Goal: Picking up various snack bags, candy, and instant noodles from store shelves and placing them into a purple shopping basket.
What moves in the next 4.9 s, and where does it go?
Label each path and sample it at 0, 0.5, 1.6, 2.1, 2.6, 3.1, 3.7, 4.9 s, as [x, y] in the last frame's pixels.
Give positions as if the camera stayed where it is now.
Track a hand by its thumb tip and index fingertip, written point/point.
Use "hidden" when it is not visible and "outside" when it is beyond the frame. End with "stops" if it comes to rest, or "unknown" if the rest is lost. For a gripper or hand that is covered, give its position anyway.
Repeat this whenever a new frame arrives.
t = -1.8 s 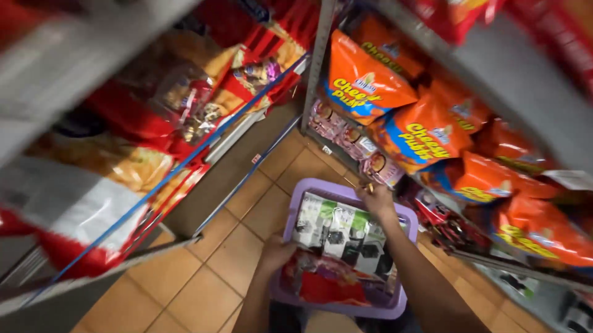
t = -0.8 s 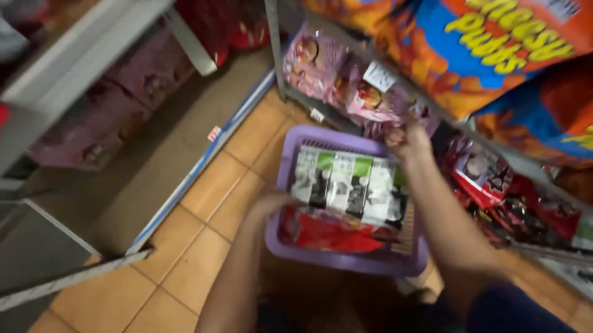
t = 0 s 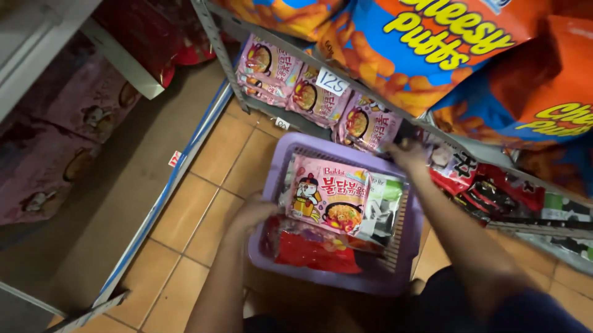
purple plastic shopping basket: [335, 215] [334, 224] [364, 245] [371, 253] [369, 256] [360, 255] [344, 273] [408, 308]
pink Buldak noodle packet: [328, 195] [329, 203] [404, 229] [418, 237] [411, 236] [403, 236] [380, 257] outside
pink Buldak noodle packet: [368, 126] [375, 139] [377, 207] [370, 224] [364, 223] [357, 224] [329, 243] [384, 331]
red instant noodle packet: [452, 168] [452, 168] [452, 168] [452, 168] [474, 174] [478, 171] [454, 196] hidden
left hand: [279, 210]/[286, 197] [277, 217]/[286, 206] [308, 234]/[316, 222] [318, 243]/[325, 231] [313, 247]/[319, 233] [308, 248]/[313, 231] [290, 274]/[293, 259] outside/[306, 327]
right hand: [386, 144]/[397, 151] [399, 144]/[402, 145] [388, 199]/[384, 194] [424, 194]/[432, 197] [424, 196]/[442, 200] [416, 194]/[424, 200] [412, 217]/[406, 217] outside

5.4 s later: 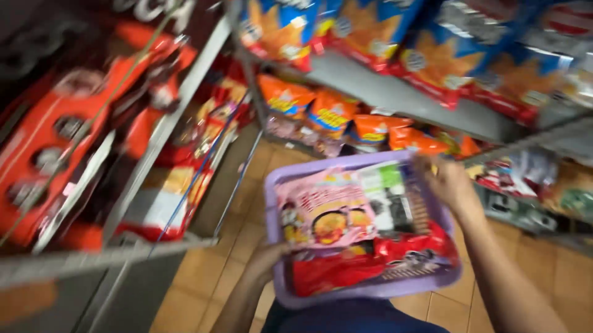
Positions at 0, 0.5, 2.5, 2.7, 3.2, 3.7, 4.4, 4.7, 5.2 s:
purple plastic shopping basket: [361, 229] [365, 236] [268, 191] [276, 233] [306, 246] [296, 183] [252, 122] [237, 114] [329, 91]
pink Buldak noodle packet: [357, 205] [364, 208] hidden hidden [306, 246] [298, 189] [253, 132] [231, 122] [328, 90]
pink Buldak noodle packet: [315, 211] [319, 213] hidden [272, 252] [289, 280] [275, 211] [223, 144] [199, 137] [285, 85]
red instant noodle packet: [415, 250] [421, 291] hidden hidden [383, 231] [358, 190] [318, 128] [299, 99] [406, 88]
left hand: [294, 245]/[298, 229] [296, 250]/[287, 230] [281, 216]/[262, 213] [248, 250]/[242, 253] [243, 248]/[237, 248] [253, 176]/[252, 177] [213, 108]/[216, 108] [184, 71]/[187, 86] [325, 13]/[317, 27]
right hand: [421, 172]/[416, 165] [361, 149]/[362, 146] [270, 175]/[267, 172] [254, 219]/[255, 213] [257, 221]/[256, 215] [261, 151]/[262, 151] [219, 75]/[220, 78] [197, 50]/[201, 53] [350, 3]/[349, 8]

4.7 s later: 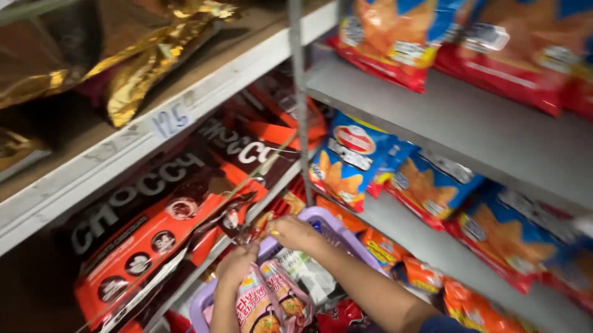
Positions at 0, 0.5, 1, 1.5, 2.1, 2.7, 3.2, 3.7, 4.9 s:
purple plastic shopping basket: [289, 285] [373, 288] outside outside [456, 327] outside outside outside outside
pink Buldak noodle packet: [283, 292] [371, 287] outside outside [437, 320] outside outside outside outside
pink Buldak noodle packet: [254, 303] [333, 276] [402, 300] [416, 301] [415, 303] outside outside [363, 321] [387, 329]
red instant noodle packet: [341, 317] outside outside outside hidden hidden outside outside outside
left hand: [256, 243]/[255, 247] [375, 220]/[368, 220] [459, 274]/[448, 267] [462, 271]/[449, 263] [448, 274]/[434, 274] [508, 317]/[493, 312] [505, 321]/[488, 319] [414, 262]/[406, 263] [442, 278]/[430, 282]
right hand: [269, 232]/[271, 232] [396, 223]/[395, 222] [490, 299]/[490, 294] [499, 296]/[496, 292] [479, 294]/[476, 290] outside outside [437, 273]/[434, 267] [467, 296]/[463, 289]

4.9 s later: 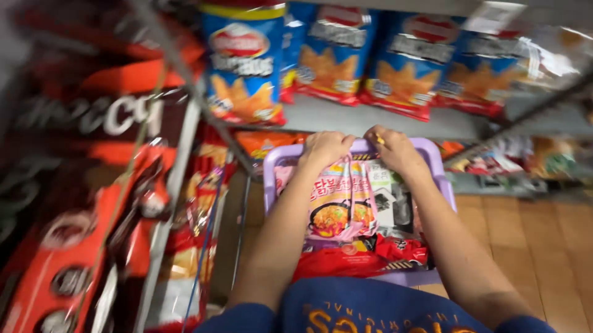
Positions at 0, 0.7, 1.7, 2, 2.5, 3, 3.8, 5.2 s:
purple plastic shopping basket: [357, 213] [351, 200] [392, 149] [360, 165] [337, 176] [325, 174] [344, 198] [368, 209]
pink Buldak noodle packet: [361, 200] hidden hidden hidden [339, 171] [325, 171] [345, 189] [365, 189]
pink Buldak noodle packet: [327, 200] [322, 201] [370, 149] [347, 171] [317, 188] [306, 189] [313, 195] [329, 185]
red instant noodle packet: [401, 251] [395, 230] hidden hidden hidden hidden [390, 229] [420, 235]
left hand: [351, 136]/[344, 146] [326, 130]/[320, 136] [367, 124]/[359, 130] [356, 128]/[348, 141] [304, 125]/[301, 135] [290, 128]/[289, 138] [328, 129]/[322, 139] [300, 192]/[308, 189]
right hand: [372, 139]/[368, 135] [347, 132]/[342, 123] [390, 128]/[388, 124] [375, 126]/[369, 124] [319, 117]/[317, 114] [304, 123]/[301, 118] [348, 127]/[343, 121] [441, 223]/[442, 215]

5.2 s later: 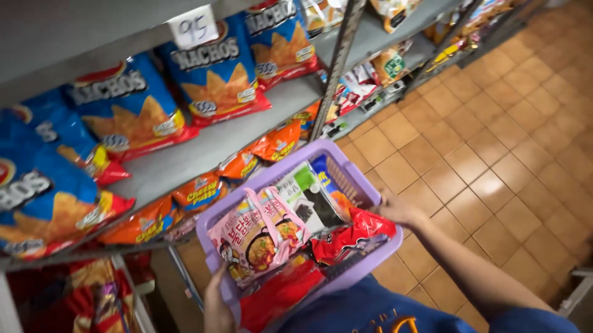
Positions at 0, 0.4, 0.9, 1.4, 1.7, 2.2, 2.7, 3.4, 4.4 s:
purple plastic shopping basket: [296, 239] [337, 204] [420, 187] [456, 158] [454, 122] [435, 93] [442, 86] [441, 73] [447, 75]
pink Buldak noodle packet: [284, 220] [329, 187] [416, 187] [453, 158] [450, 124] [433, 86] [440, 77] [436, 67] [441, 72]
pink Buldak noodle packet: [246, 239] [289, 197] [385, 183] [425, 157] [424, 125] [408, 94] [415, 85] [412, 78] [419, 84]
red instant noodle packet: [352, 236] [394, 218] [444, 186] [492, 155] [521, 137] [479, 106] [485, 96] [490, 82] [495, 83]
left hand: [219, 268]/[229, 255] [253, 197]/[251, 186] [411, 147]/[392, 153] [448, 119]/[434, 131] [440, 86]/[424, 98] [425, 43]/[404, 52] [425, 37]/[404, 53] [422, 18]/[399, 32] [424, 29]/[405, 46]
right hand: [365, 210]/[363, 200] [411, 203]/[404, 205] unknown

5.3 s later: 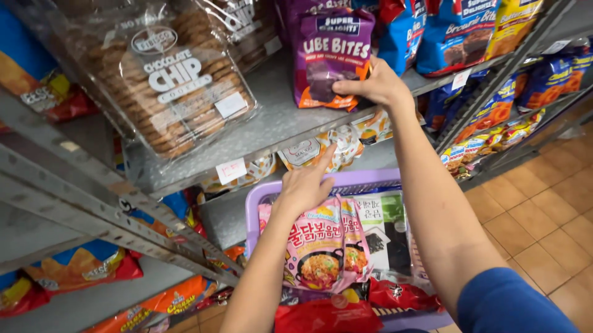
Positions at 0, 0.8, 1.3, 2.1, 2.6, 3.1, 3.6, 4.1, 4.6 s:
purple plastic shopping basket: [350, 254] [344, 260] [329, 253] [333, 254] [334, 249] [333, 253] [342, 262] [324, 257] [322, 259]
pink Buldak noodle packet: [353, 240] [345, 248] [325, 238] [328, 249] [325, 245] [326, 247] [334, 248] [322, 245] [319, 251]
pink Buldak noodle packet: [313, 245] [308, 256] [289, 252] [295, 260] [292, 257] [293, 259] [303, 258] [286, 258] [280, 262]
red instant noodle packet: [403, 294] [404, 296] [392, 271] [390, 282] [385, 275] [388, 280] [400, 277] [392, 274] [389, 293]
purple Ube Bites bag: [332, 59] [338, 70] [341, 64] [346, 53] [332, 55] [327, 55] [345, 53] [391, 156] [392, 212]
left hand: [331, 181]/[332, 143] [323, 193]/[314, 185] [298, 195]/[291, 197] [304, 202]/[295, 197] [301, 200]/[294, 198] [302, 203]/[295, 203] [307, 204]/[301, 199] [293, 198]/[287, 193] [290, 194]/[285, 193]
right hand: [337, 90]/[338, 68] [346, 78]/[351, 66] unknown

